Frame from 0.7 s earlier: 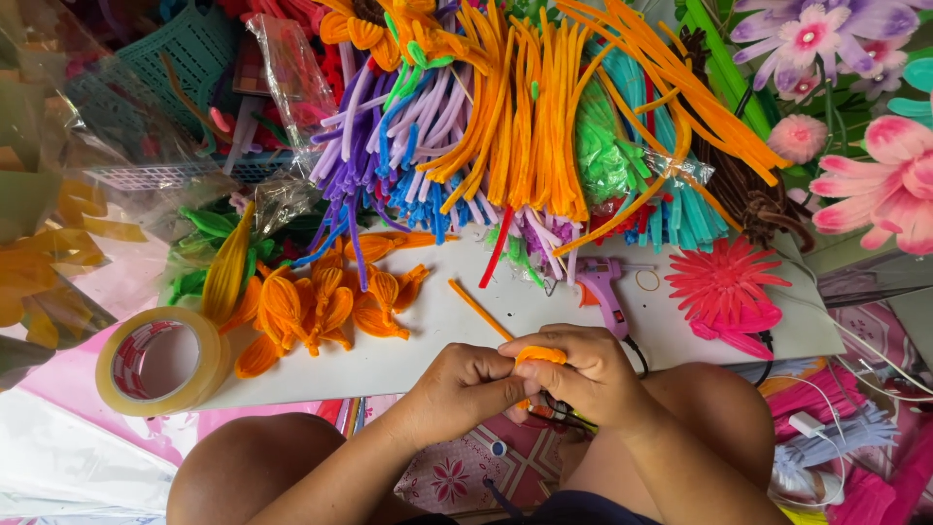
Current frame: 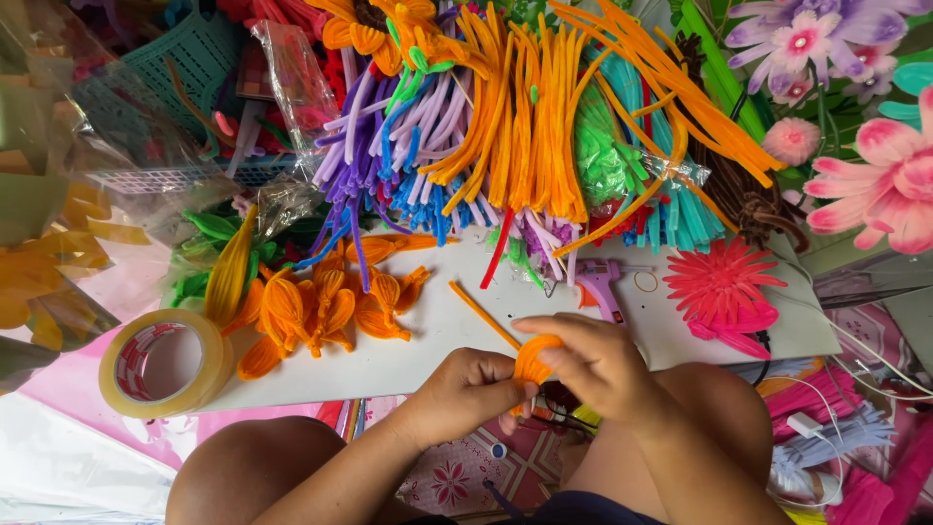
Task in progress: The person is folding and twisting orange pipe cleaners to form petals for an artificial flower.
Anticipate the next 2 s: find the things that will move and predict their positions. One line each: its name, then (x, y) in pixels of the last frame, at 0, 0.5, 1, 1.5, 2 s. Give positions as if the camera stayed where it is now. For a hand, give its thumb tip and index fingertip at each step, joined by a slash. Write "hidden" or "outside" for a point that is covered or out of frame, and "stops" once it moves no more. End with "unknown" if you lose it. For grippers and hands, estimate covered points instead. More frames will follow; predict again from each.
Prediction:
left hand: (529, 392)/(527, 412) (511, 362)/(524, 358) (510, 375)/(513, 371) (512, 378)/(522, 374) (507, 398)/(521, 384)
right hand: (550, 354)/(524, 331) (560, 343)/(562, 346) (541, 341)/(539, 345) (545, 334)/(535, 342) (547, 337)/(533, 337)

